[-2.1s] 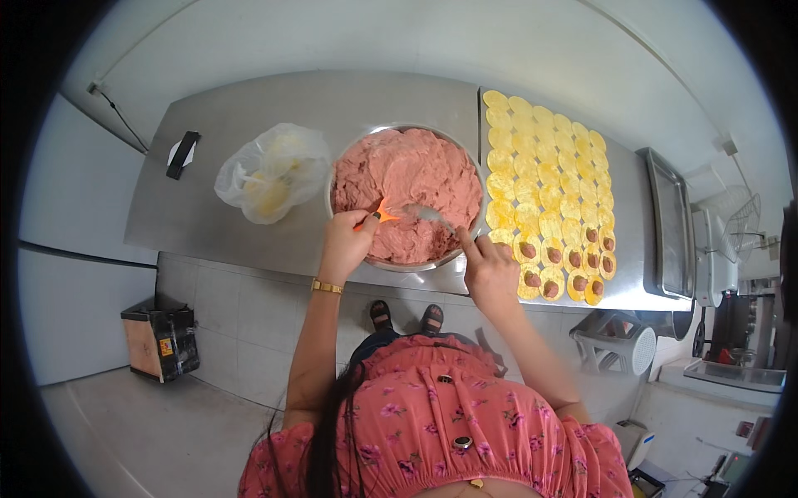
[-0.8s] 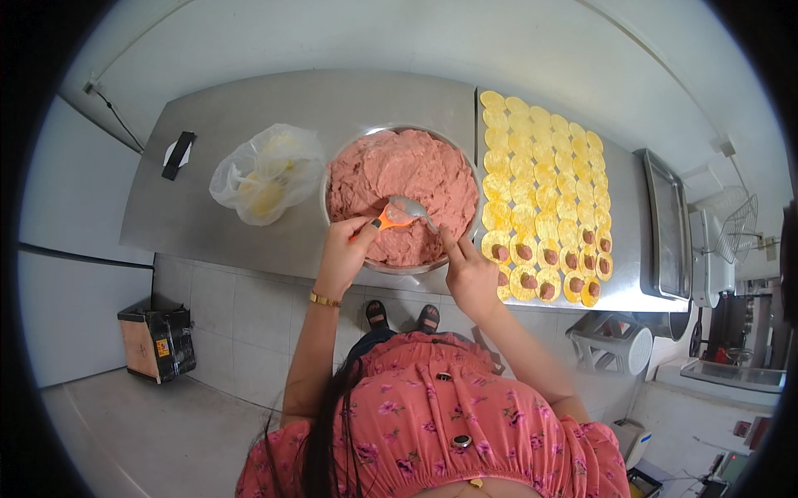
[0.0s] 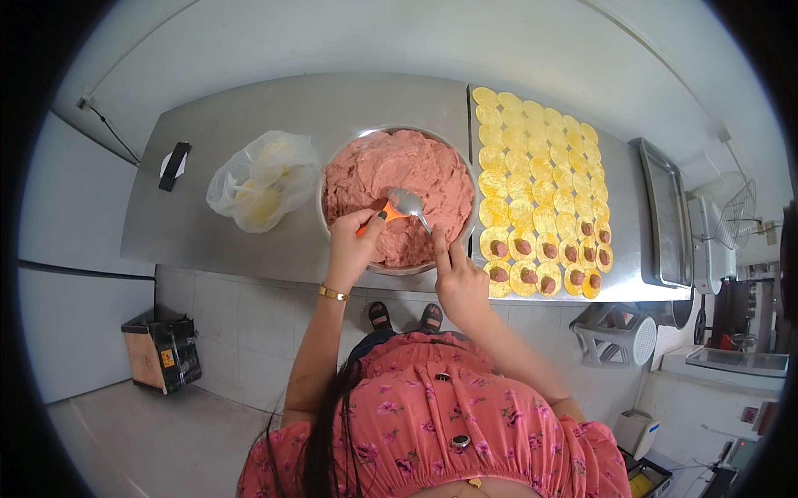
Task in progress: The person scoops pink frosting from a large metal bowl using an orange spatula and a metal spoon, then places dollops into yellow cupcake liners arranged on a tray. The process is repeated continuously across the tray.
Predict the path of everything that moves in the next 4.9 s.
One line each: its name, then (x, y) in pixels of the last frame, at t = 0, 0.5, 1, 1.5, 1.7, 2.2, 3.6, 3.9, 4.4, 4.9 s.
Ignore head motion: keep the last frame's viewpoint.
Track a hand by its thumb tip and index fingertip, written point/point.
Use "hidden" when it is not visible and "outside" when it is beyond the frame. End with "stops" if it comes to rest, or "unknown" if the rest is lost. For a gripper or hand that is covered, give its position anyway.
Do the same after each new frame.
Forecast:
orange measuring spoon: (388, 213) (371, 216) (393, 221) (377, 214) (375, 220) (387, 221) (533, 205) (556, 200) (527, 198) (413, 209)
metal spoon: (420, 215) (422, 214) (435, 213) (416, 222) (421, 217) (434, 218) (646, 215) (665, 224) (654, 220) (464, 201)
left hand: (380, 216)/(377, 225) (363, 223)/(364, 239) (387, 224)/(382, 229) (374, 221)/(368, 229) (372, 228)/(365, 236) (380, 231)/(372, 235) (528, 211)/(524, 218) (553, 209)/(546, 213) (524, 205)/(515, 208) (407, 216)/(399, 219)
right hand: (444, 268)/(442, 228) (450, 243)/(439, 216) (463, 255)/(453, 232) (452, 266)/(433, 237) (460, 262)/(447, 226) (474, 256)/(466, 228) (653, 241)/(646, 231) (661, 246)/(664, 242) (654, 236)/(649, 233) (496, 232)/(489, 210)

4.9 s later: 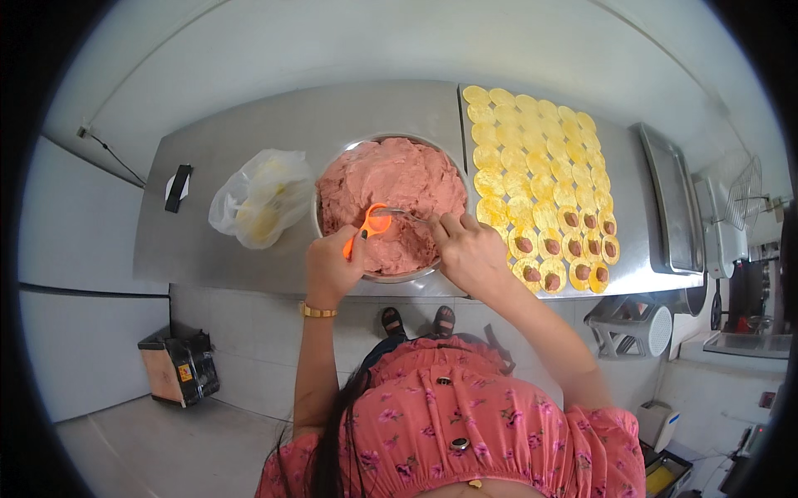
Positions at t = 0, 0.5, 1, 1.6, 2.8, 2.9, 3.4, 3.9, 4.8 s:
orange measuring spoon: (368, 228) (334, 232) (303, 240) (317, 244) (336, 245) (336, 248) (339, 255) (342, 260) (329, 247)
metal spoon: (413, 217) (395, 177) (332, 234) (372, 233) (366, 238) (361, 250) (367, 253) (377, 250) (362, 246)
left hand: (362, 235)/(356, 239) (326, 239)/(321, 246) (295, 244)/(291, 252) (312, 251)/(310, 257) (330, 248)/(324, 259) (331, 250)/(325, 261) (333, 259)/(331, 267) (334, 266)/(337, 279) (321, 252)/(324, 265)
right hand: (448, 243)/(439, 222) (434, 200)/(422, 182) (372, 257)/(358, 233) (403, 268)/(392, 239) (399, 285)/(385, 251) (393, 293)/(381, 259) (400, 297)/(384, 264) (406, 294)/(393, 264) (400, 295)/(383, 261)

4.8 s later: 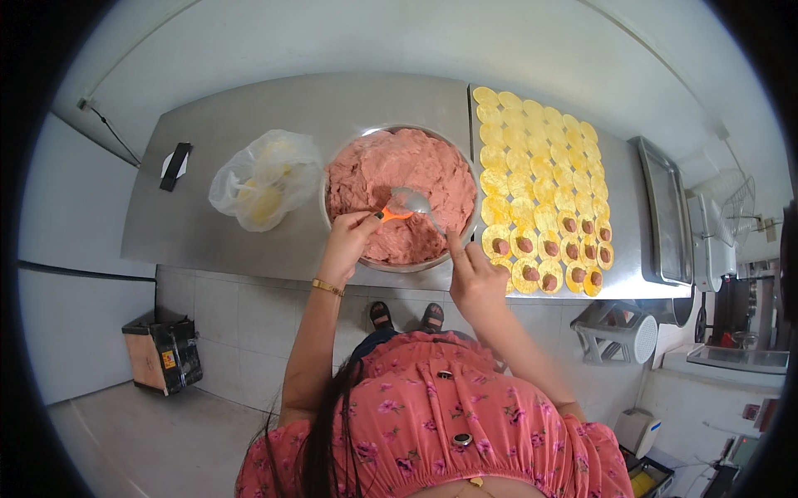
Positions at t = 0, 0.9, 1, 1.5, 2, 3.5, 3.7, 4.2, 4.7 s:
orange measuring spoon: (387, 214) (375, 209) (374, 209) (381, 201) (382, 184) (447, 187) (479, 166) (527, 193) (501, 190)
metal spoon: (429, 214) (412, 207) (412, 205) (442, 183) (441, 186) (487, 207) (536, 215) (620, 225) (615, 224)
left hand: (377, 218)/(378, 233) (363, 214)/(361, 229) (364, 213)/(362, 227) (373, 207)/(370, 208) (380, 191)/(371, 198) (440, 194)/(433, 199) (472, 175)/(466, 181) (523, 199)/(516, 206) (496, 196)/(488, 202)
right hand: (462, 269)/(455, 230) (452, 253)/(435, 220) (450, 251)/(434, 216) (472, 220)/(464, 200) (472, 234)/(463, 206) (507, 228)/(500, 230) (556, 237)/(547, 234) (624, 246)/(623, 244) (618, 243)/(616, 242)

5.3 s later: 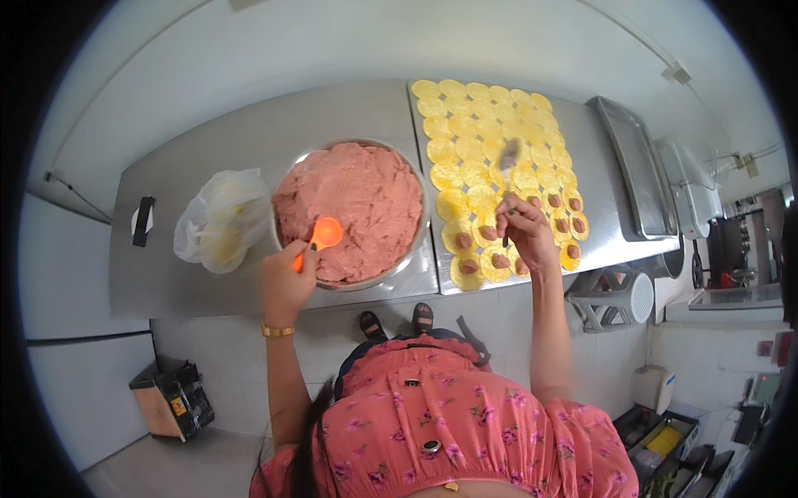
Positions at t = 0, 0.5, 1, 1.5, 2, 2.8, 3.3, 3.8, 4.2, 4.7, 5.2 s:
orange measuring spoon: (319, 240) (265, 288) (302, 270) (301, 270) (306, 267) (303, 267) (275, 269) (265, 254) (299, 247) (374, 257) (347, 243)
metal spoon: (509, 174) (312, 232) (353, 260) (328, 266) (336, 270) (330, 262) (302, 264) (290, 250) (327, 243) (399, 235) (378, 242)
left hand: (312, 247)/(307, 253) (257, 292)/(256, 297) (295, 276)/(293, 283) (291, 274)/(294, 281) (297, 272)/(300, 280) (295, 271)/(298, 277) (267, 271)/(270, 276) (257, 258)/(260, 264) (292, 251)/(296, 262) (362, 261)/(360, 268) (341, 248)/(342, 263)
right hand: (510, 209)/(499, 208) (358, 250)/(335, 230) (387, 289)/(374, 266) (358, 308)/(343, 278) (366, 304)/(345, 275) (356, 297)/(338, 272) (333, 303)/(310, 270) (313, 290)/(296, 255) (352, 283)/(339, 249) (433, 258)/(417, 238) (404, 284)/(396, 249)

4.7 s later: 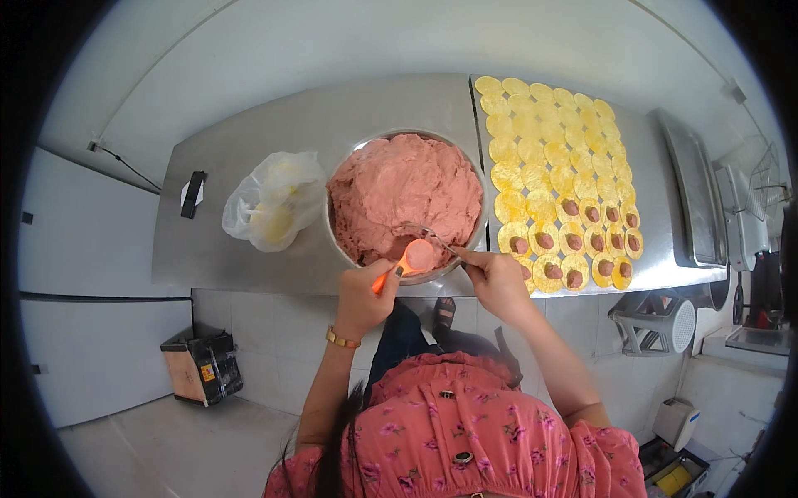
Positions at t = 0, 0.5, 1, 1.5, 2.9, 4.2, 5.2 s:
orange measuring spoon: (408, 264) (380, 245) (347, 248) (371, 243) (430, 226) (282, 231) (245, 218)
metal spoon: (438, 240) (414, 245) (377, 227) (426, 237) (478, 234) (403, 149) (268, 222)
left hand: (394, 268)/(392, 275) (373, 250)/(373, 266) (338, 255)/(335, 258) (364, 249)/(360, 259) (422, 236)/(415, 243) (270, 237)/(270, 242) (239, 222)/(242, 234)
right hand: (472, 268)/(456, 245) (440, 293)/(433, 255) (407, 261)/(396, 237) (453, 288)/(443, 253) (511, 243)/(498, 233) (423, 180)/(420, 179) (292, 259)/(275, 227)

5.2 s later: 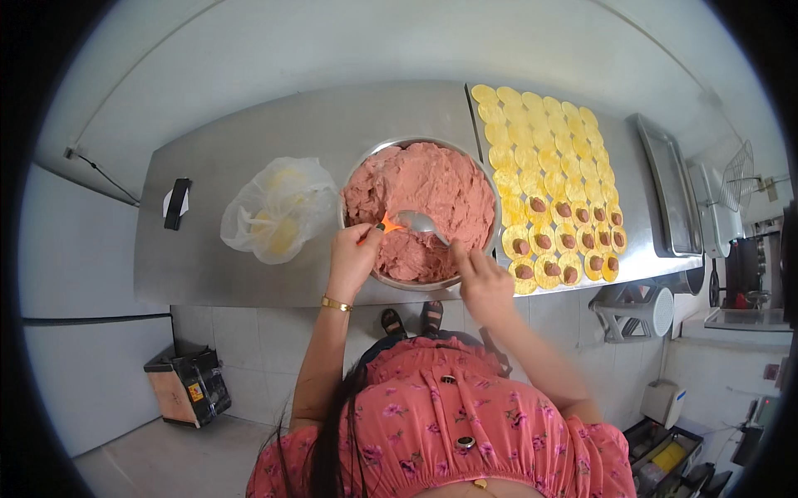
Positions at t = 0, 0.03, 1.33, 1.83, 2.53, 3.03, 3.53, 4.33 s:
orange measuring spoon: (387, 224) (387, 223) (371, 229) (405, 233) (390, 205) (370, 217) (368, 212) (364, 208)
metal spoon: (435, 232) (440, 228) (413, 225) (432, 221) (439, 209) (413, 217) (424, 208) (402, 212)
left hand: (379, 228)/(378, 243) (380, 227)/(378, 240) (363, 233)/(365, 249) (393, 236)/(388, 239) (385, 211)/(381, 222) (364, 220)/(360, 237) (356, 220)/(356, 231) (357, 217)/(354, 221)
right hand: (464, 271)/(454, 237) (471, 268)/(460, 235) (440, 269)/(432, 235) (460, 250)/(448, 229) (469, 257)/(458, 226) (449, 262)/(439, 226) (458, 243)/(443, 216) (442, 252)/(432, 221)

